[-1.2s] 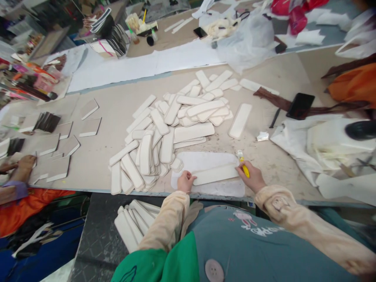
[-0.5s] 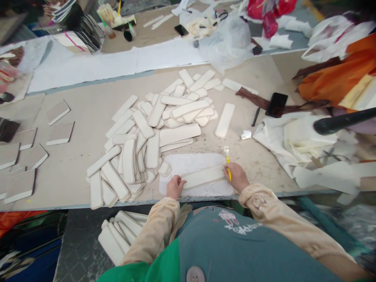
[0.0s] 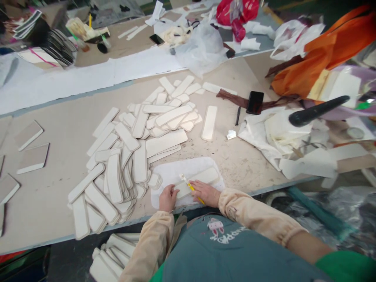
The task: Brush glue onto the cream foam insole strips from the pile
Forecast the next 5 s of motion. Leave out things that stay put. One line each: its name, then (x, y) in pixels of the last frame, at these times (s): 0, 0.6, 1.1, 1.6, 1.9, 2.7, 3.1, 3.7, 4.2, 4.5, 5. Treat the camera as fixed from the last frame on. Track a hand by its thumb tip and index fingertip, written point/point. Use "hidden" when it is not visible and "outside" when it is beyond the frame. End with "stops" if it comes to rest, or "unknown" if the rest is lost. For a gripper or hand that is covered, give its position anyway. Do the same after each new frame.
yellow-handled glue brush: (192, 188) (225, 171) (231, 182) (252, 171) (270, 167) (246, 176) (245, 167) (250, 136) (248, 137) (253, 139) (257, 137)
cream foam insole strip: (197, 182) (195, 179) (197, 185) (230, 186) (236, 186) (221, 183) (219, 175) (224, 167) (224, 170) (227, 172) (229, 176)
left hand: (177, 190)/(175, 187) (177, 189)/(174, 187) (188, 196)/(186, 192) (218, 211)/(218, 200) (225, 209)/(223, 197) (213, 171)/(216, 169) (213, 169)/(217, 165) (226, 197)/(229, 192) (229, 202)/(222, 190) (231, 204)/(224, 191) (230, 205)/(226, 192)
right hand: (194, 200)/(193, 195) (221, 180)/(220, 175) (228, 191)/(227, 185) (242, 169)/(245, 167) (252, 168)/(263, 166) (227, 182)/(240, 174) (227, 169)/(240, 163) (234, 135)/(246, 132) (230, 140)/(244, 136) (235, 140)/(248, 136) (239, 137)/(251, 136)

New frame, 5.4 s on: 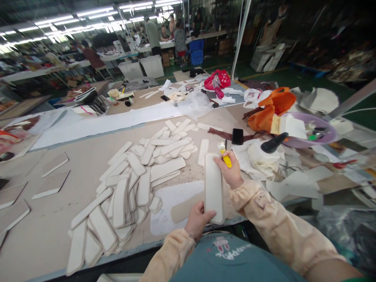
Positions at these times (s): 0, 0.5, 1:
yellow-handled glue brush: (226, 158) (224, 164) (216, 188)
cream foam insole strip: (214, 188) (205, 187) (198, 201)
left hand: (216, 213)/(213, 206) (202, 209)/(199, 205) (186, 212)/(182, 210)
right hand: (216, 159)/(223, 158) (215, 167)/(222, 164) (211, 194)/(211, 192)

